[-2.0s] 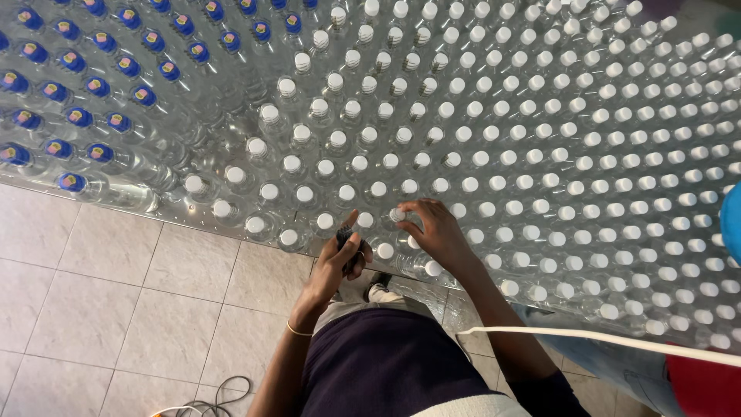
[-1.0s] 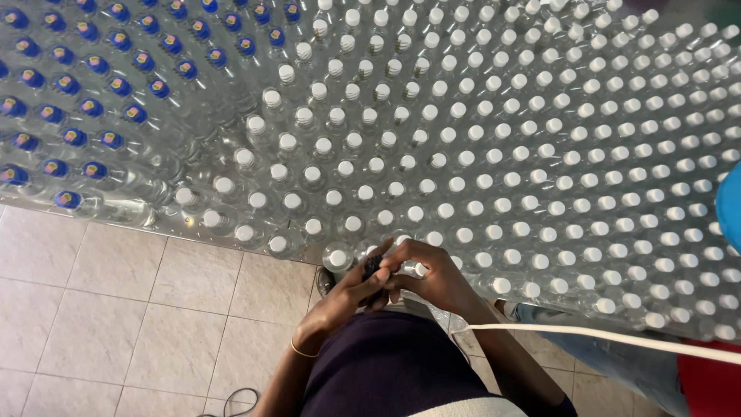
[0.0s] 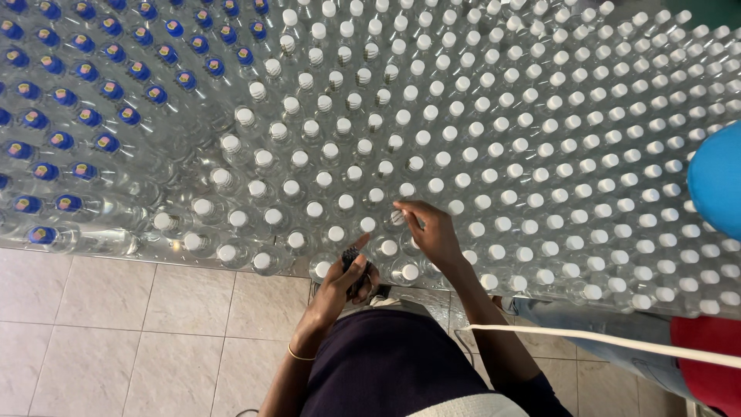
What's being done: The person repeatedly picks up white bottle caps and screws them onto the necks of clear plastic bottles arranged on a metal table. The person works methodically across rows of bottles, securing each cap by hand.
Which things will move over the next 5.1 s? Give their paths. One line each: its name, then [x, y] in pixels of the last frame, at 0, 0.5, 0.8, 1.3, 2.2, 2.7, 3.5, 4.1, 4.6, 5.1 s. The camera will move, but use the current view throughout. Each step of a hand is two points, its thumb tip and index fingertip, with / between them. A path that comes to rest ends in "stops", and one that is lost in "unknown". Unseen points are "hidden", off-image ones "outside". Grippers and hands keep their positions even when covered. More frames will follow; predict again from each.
bundle of black-printed plastic cap seals: [354, 268] [362, 262] [371, 262] [396, 270] [383, 259] [383, 260] [388, 263] [397, 259] [398, 267] [396, 293]
clear plastic cap seal: hidden hidden hidden [408, 257] [431, 208] [432, 208] [429, 212] [429, 210] [427, 212] hidden
left hand: [363, 249]/[385, 270] [372, 242]/[395, 271] [380, 240]/[401, 267] [408, 255]/[420, 241] [383, 246]/[395, 231] [383, 247]/[395, 232] [388, 247]/[398, 234] [398, 247]/[404, 234] [398, 254]/[402, 239] [405, 287]/[420, 270]
right hand: [403, 212]/[393, 207] [397, 228]/[402, 225] [396, 228]/[400, 218] [410, 270]/[413, 254] [439, 209]/[428, 200] [443, 206]/[430, 198] [427, 223]/[423, 198] [426, 219]/[420, 205] [428, 222]/[415, 202] [406, 297]/[409, 280]

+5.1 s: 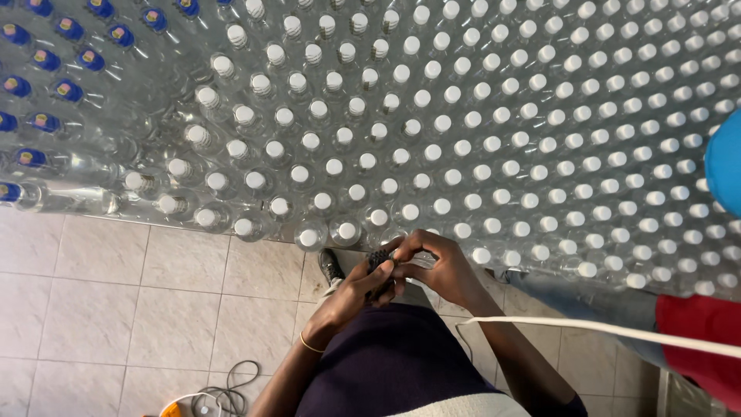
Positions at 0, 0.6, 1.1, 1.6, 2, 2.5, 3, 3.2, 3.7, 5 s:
bundle of black-printed plastic cap seals: [380, 268] [298, 290] [279, 280] [282, 279] [280, 292] [299, 297] [324, 269] [320, 267] [326, 264] [332, 265]
clear plastic cap seal: [393, 259] [322, 262] [304, 241] stops
clear plastic cap seal: hidden hidden hidden hidden [296, 275] [323, 275] [339, 237] [340, 230] stops
left hand: [390, 262]/[407, 243] [296, 276]/[319, 260] [270, 267]/[283, 240] [279, 266]/[292, 241] [280, 286]/[293, 252] [301, 288]/[323, 263] [325, 261]/[328, 232] [324, 264]/[322, 232] [331, 258]/[329, 227] [336, 257]/[333, 229]
right hand: [391, 272]/[394, 255] [320, 267]/[316, 254] [302, 242]/[292, 232] [296, 251]/[291, 229] [288, 294]/[283, 274] [326, 284]/[321, 268] [340, 235]/[332, 230] [341, 224]/[331, 215] [342, 225]/[331, 218] [340, 243]/[333, 221]

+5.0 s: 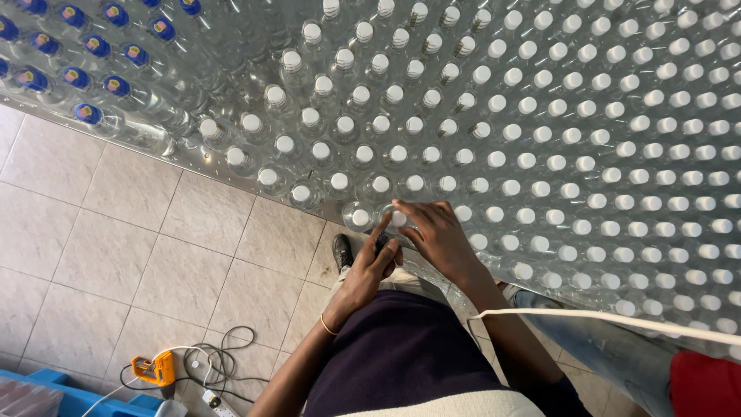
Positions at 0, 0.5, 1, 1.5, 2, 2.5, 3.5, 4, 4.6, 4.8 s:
bundle of black-printed plastic cap seals: [383, 249] [379, 249] [359, 272] [379, 284] [404, 276] [427, 249] [444, 269] [440, 266] [456, 236] [455, 235]
clear plastic cap seal: hidden hidden hidden [390, 269] [431, 249] [438, 217] stops
clear plastic cap seal: hidden hidden hidden hidden hidden hidden [455, 262] [467, 247] [473, 218] [470, 212]
left hand: [391, 242]/[389, 214] [388, 242]/[386, 214] [366, 269]/[370, 241] [386, 272]/[407, 266] [413, 262]/[434, 249] [436, 242]/[426, 215] [454, 266]/[461, 244] [452, 258]/[456, 237] [469, 228]/[464, 212] [465, 221]/[474, 219]
right hand: [396, 229]/[393, 206] [392, 229]/[394, 208] [390, 231]/[398, 209] [388, 291]/[391, 268] [444, 252]/[442, 238] [443, 215]/[435, 204] [453, 278]/[453, 262] [475, 251]/[475, 236] [473, 226]/[474, 213] [467, 223]/[473, 201]

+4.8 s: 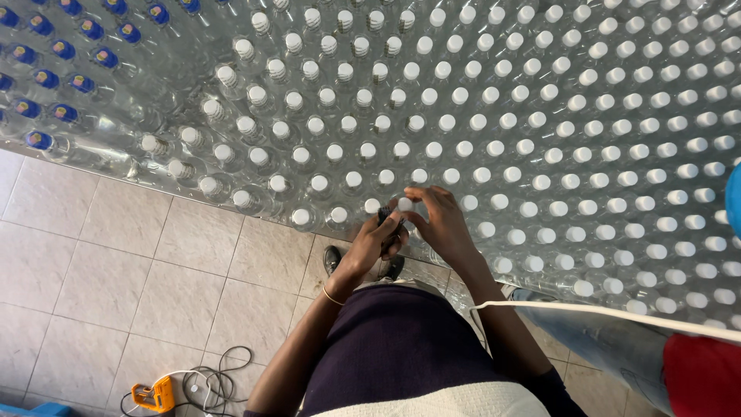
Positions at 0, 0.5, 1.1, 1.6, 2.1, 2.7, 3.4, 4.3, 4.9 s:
bundle of black-printed plastic cap seals: [389, 227] [364, 255] [372, 267] [379, 266] [360, 259] [374, 263] [393, 277] [411, 264] [418, 267]
clear plastic cap seal: hidden hidden hidden [392, 258] [384, 237] [391, 235] stops
clear plastic cap seal: hidden hidden hidden hidden hidden hidden [405, 271] [424, 231] [430, 231]
left hand: [394, 211]/[410, 210] [373, 233]/[394, 264] [377, 254]/[388, 235] [385, 258]/[401, 240] [362, 248]/[372, 228] [377, 257]/[383, 230] [399, 269]/[419, 270] [421, 255]/[417, 228] [428, 262]/[418, 227]
right hand: [403, 215]/[407, 192] [403, 214]/[403, 195] [390, 266]/[389, 240] [395, 265]/[393, 246] [394, 234]/[384, 223] [389, 246]/[390, 225] [404, 284]/[406, 263] [428, 242]/[428, 228] [438, 262]/[438, 234]

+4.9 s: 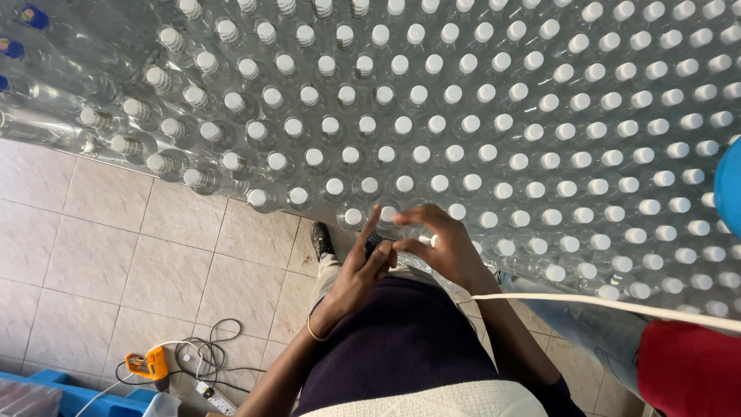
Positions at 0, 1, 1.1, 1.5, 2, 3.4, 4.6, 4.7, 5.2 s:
bundle of black-printed plastic cap seals: [374, 251] [379, 205] [379, 204] [381, 204] [384, 202] [370, 188] [409, 169] [411, 171] [392, 175]
left hand: [383, 246]/[377, 209] [384, 184]/[407, 202] [390, 175]/[408, 212] [389, 182]/[406, 187] [391, 181]/[411, 188] [369, 166]/[391, 174] [414, 146]/[433, 158] [413, 151]/[431, 155] [396, 150]/[410, 145]
right hand: [395, 246]/[395, 216] [405, 173]/[399, 166] [405, 177]/[399, 171] [401, 190]/[405, 166] [403, 192]/[404, 170] [411, 195]/[411, 164] [428, 149]/[425, 136] [426, 157]/[428, 140] [420, 162]/[420, 141]

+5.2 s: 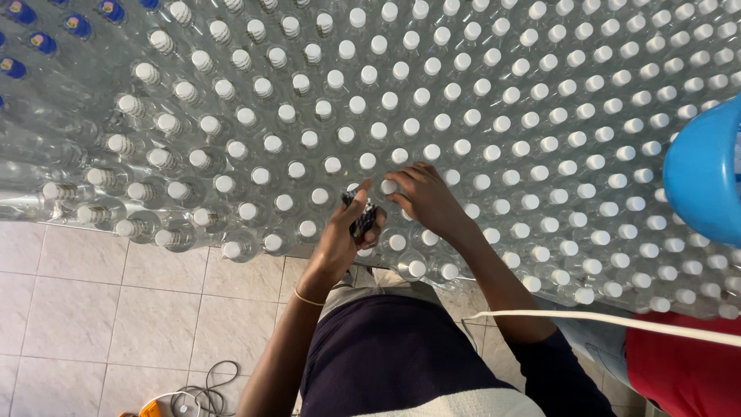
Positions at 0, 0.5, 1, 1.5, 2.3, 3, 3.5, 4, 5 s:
bundle of black-printed plastic cap seals: [360, 217] [370, 238] [355, 227] [333, 187] [349, 177] [329, 192] [351, 225] [350, 156] [341, 160]
clear plastic cap seal: hidden hidden [365, 211] [358, 155] [367, 159] [361, 159] hidden hidden hidden
clear plastic cap seal: hidden hidden hidden hidden hidden hidden [361, 210] [370, 117] [376, 127]
left hand: [360, 194]/[374, 184] [374, 219]/[390, 212] [362, 213]/[381, 209] [329, 165]/[341, 157] [352, 153]/[367, 164] [324, 168]/[338, 161] [363, 209]/[380, 214] [353, 130]/[365, 129] [337, 132]/[348, 127]
right hand: [388, 197]/[385, 177] [376, 236]/[375, 221] [369, 219]/[366, 202] [359, 149]/[346, 142] [367, 166]/[365, 160] [358, 171]/[355, 157] [364, 218]/[362, 205] [372, 112]/[366, 98] [380, 137]/[380, 118]

